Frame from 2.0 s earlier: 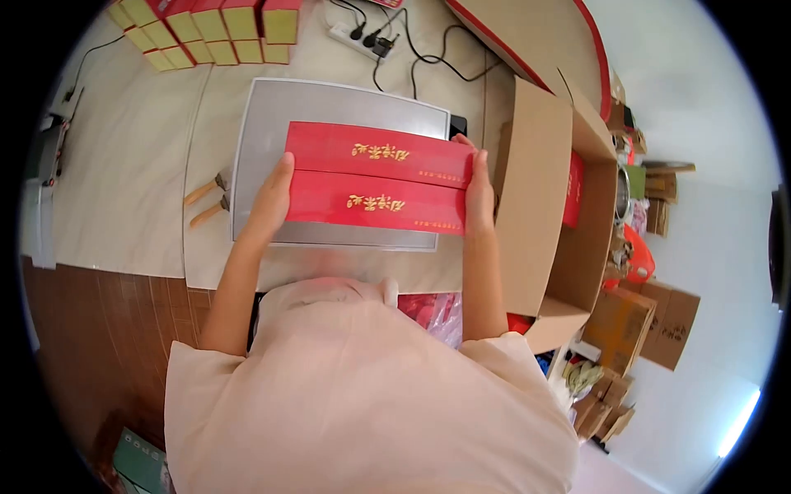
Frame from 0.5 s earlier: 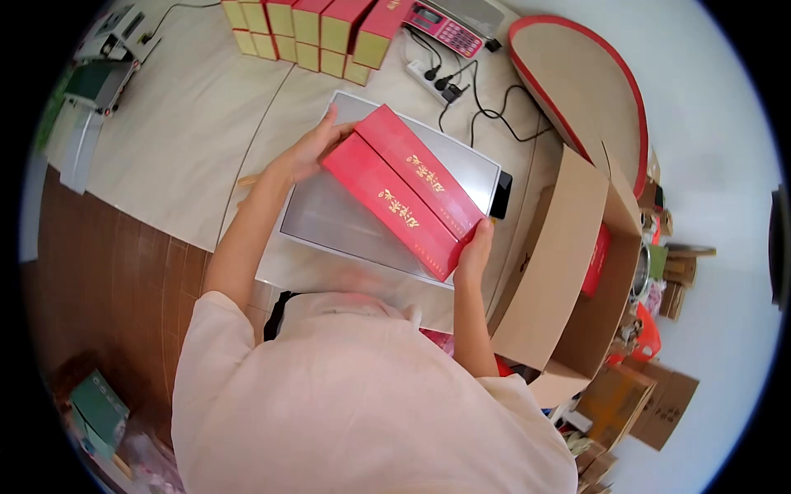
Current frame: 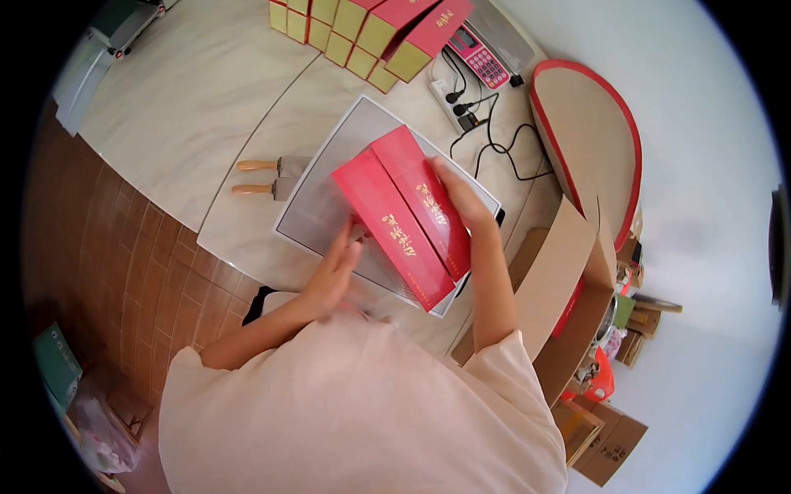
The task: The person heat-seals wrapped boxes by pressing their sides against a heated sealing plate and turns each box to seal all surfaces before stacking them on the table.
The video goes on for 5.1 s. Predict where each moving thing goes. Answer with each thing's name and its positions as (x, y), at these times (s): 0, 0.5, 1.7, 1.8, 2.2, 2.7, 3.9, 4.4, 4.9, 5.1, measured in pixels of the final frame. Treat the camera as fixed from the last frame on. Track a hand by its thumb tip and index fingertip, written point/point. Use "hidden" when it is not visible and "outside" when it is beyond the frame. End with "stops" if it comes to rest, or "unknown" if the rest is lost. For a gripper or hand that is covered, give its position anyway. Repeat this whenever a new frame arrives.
red wrapped tea box: (424, 200) (473, 222) (486, 216) (486, 216) (486, 216) (486, 216) (449, 265) (474, 323) (413, 314) (408, 300)
red wrapped tea box: (389, 232) (416, 211) (429, 186) (429, 186) (429, 186) (429, 186) (382, 228) (375, 268) (306, 174) (289, 174)
left hand: (358, 238)/(350, 210) (421, 267)/(399, 192) (333, 231)/(358, 210) (332, 231)/(357, 210) (331, 217)/(357, 201) (343, 182)/(367, 172) (391, 201)/(391, 182) (363, 241)/(386, 257) (261, 156)/(307, 161) (230, 157)/(282, 155)
right hand: (436, 159)/(421, 164) (474, 247)/(509, 204) (455, 281)/(477, 253) (457, 279)/(475, 252) (460, 270)/(473, 244) (465, 242)/(472, 226) (479, 234)/(453, 215) (506, 322)/(500, 302) (410, 324)/(427, 293) (405, 298)/(420, 264)

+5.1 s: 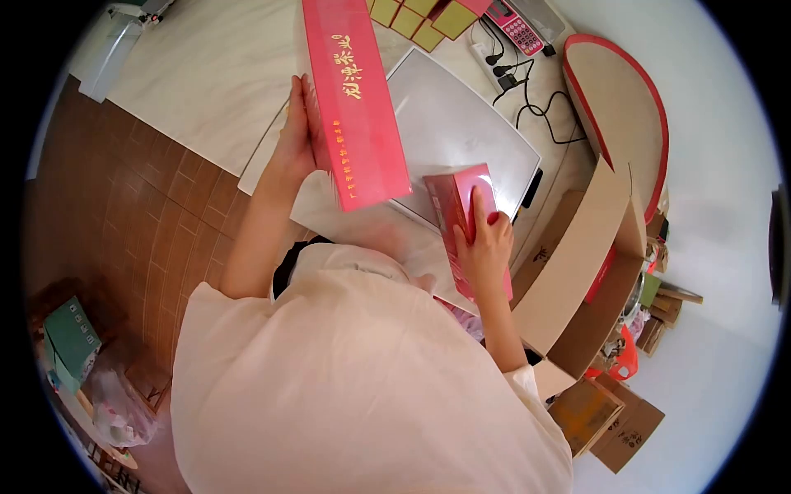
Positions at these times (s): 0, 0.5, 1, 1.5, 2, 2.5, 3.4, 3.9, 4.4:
red wrapped tea box: (467, 225) (457, 175) (452, 161) (452, 126) (465, 122) (458, 222) (496, 219) (476, 178) (443, 150)
red wrapped tea box: (355, 99) (272, 157) (301, 226) (358, 228) (364, 227) (371, 228) stops
left hand: (298, 79)/(348, 82) (227, 148)/(259, 144) (311, 254)/(314, 201) (362, 246)/(383, 215) (373, 250)/(392, 219) (358, 226)/(362, 207) (409, 210)/(422, 199) (334, 202)/(340, 189) (324, 201)/(328, 183)
right hand: (461, 228)/(479, 190) (460, 158)/(461, 125) (454, 215)/(482, 152) (445, 168)/(462, 115) (452, 141)/(473, 100) (445, 254)/(468, 207) (499, 239)/(521, 213) (450, 183)/(488, 161) (493, 160)/(451, 146)

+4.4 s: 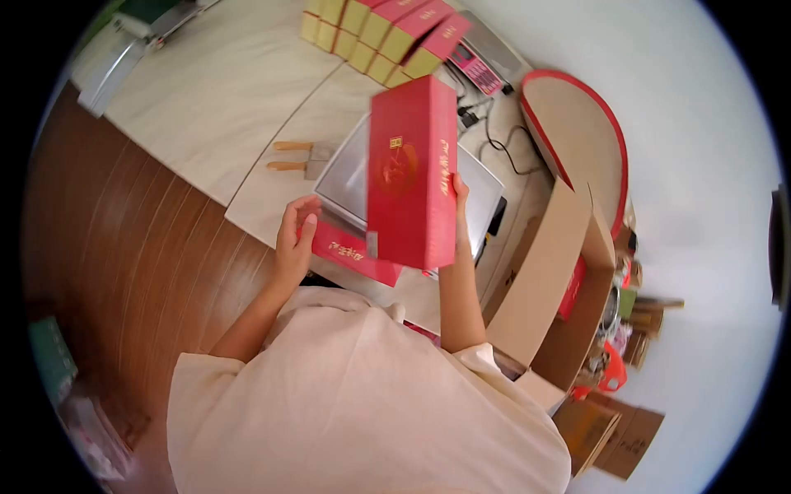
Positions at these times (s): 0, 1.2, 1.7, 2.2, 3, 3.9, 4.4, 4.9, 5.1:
red wrapped tea box: (414, 170) (414, 189) (420, 176) (425, 186) (431, 170) (438, 205) (462, 262) (470, 265) (475, 269)
left hand: (312, 216)/(316, 201) (406, 198)/(365, 158) (376, 166)/(349, 140) (317, 182)/(316, 166) (331, 182)/(333, 172) (321, 184)/(325, 174) (395, 187)/(401, 177) (459, 245)/(453, 207) (472, 249)/(463, 211)
right hand: (456, 175)/(420, 168) (426, 234)/(461, 202) (410, 209)/(454, 166) (474, 185)/(503, 173) (411, 196)/(441, 159) (423, 233)/(445, 195) (493, 281)/(466, 261) (479, 284)/(453, 260) (483, 286)/(461, 263)

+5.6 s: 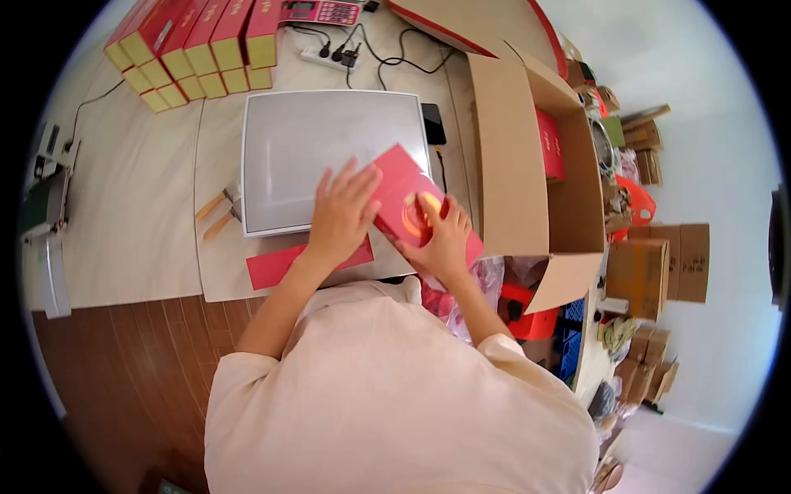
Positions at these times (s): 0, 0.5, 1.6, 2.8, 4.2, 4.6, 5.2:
red wrapped tea box: (415, 212) (390, 187) (490, 170) (534, 124) (506, 129) hidden hidden
red wrapped tea box: (287, 266) (287, 266) (287, 266) (287, 266) (331, 254) (356, 242) (349, 163)
left hand: (376, 203)/(375, 172) (353, 173)/(347, 153) (484, 137)/(469, 137) (388, 180)/(379, 176) (358, 267)/(356, 230) (363, 249)/(311, 225) (304, 155)/(251, 175)
right hand: (403, 243)/(422, 196) (374, 214)/(391, 167) (525, 176)/(499, 172) (535, 129)/(543, 130) (505, 160)/(505, 164) (566, 139)/(562, 130) (379, 174)/(376, 128)

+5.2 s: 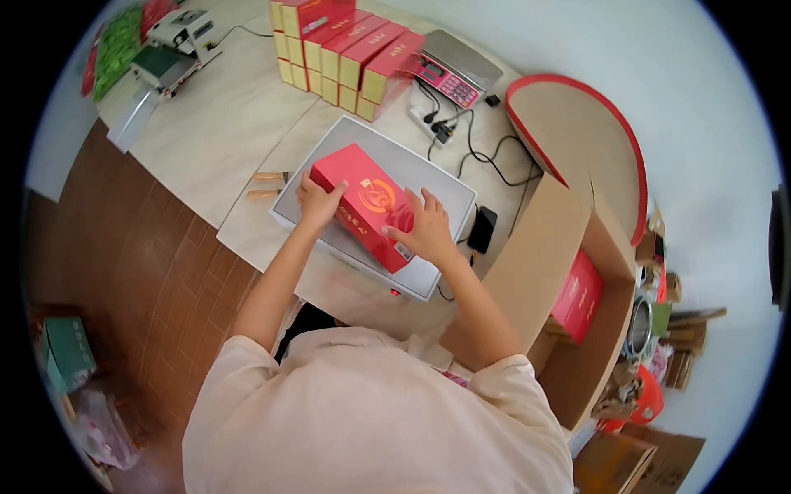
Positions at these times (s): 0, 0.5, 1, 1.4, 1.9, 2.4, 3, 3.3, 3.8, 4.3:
red wrapped tea box: (367, 205) (360, 200) (354, 175) (363, 159) (381, 245) (438, 269) (426, 259) (409, 240) (356, 177) (355, 183)
left hand: (345, 181)/(302, 171) (288, 265)/(269, 248) (299, 277)/(299, 271) (291, 281)/(293, 277) (312, 282)/(315, 276) (341, 269)/(349, 264) (358, 243)/(358, 227) (381, 209)/(368, 195) (353, 180)/(324, 162) (314, 178)/(299, 153)
right hand: (388, 230)/(409, 192) (343, 221)/(369, 173) (346, 194)/(353, 151) (349, 172)/(358, 133) (372, 269)/(377, 219) (473, 259)/(435, 238) (437, 251)/(407, 239) (434, 244)/(410, 235) (355, 225)/(404, 189) (356, 233)/(385, 180)

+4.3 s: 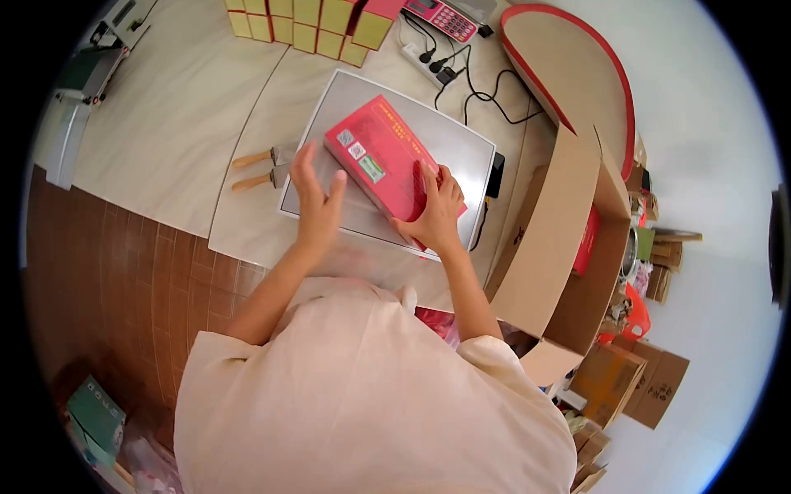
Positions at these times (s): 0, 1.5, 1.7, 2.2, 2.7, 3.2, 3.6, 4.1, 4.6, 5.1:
red wrapped tea box: (393, 170) (414, 170) (420, 201) (459, 238) (453, 242) (475, 239) (453, 199) (407, 176) (450, 198) (511, 235)
left hand: (343, 174)/(312, 142) (303, 238)/(302, 220) (313, 238)/(315, 220) (365, 230)/(365, 205) (432, 245)/(431, 234) (438, 227)/(431, 208) (319, 213)/(317, 193) (295, 260)/(293, 244) (379, 236)/(395, 220) (496, 275)/(473, 220)
right hand: (396, 222)/(425, 160) (399, 196)/(409, 147) (403, 230)/(416, 180) (510, 242)/(473, 222) (495, 238)/(467, 223) (521, 247)/(487, 230) (431, 212)/(470, 175) (385, 186)/(422, 151) (489, 200)/(451, 180) (538, 243)/(506, 220)

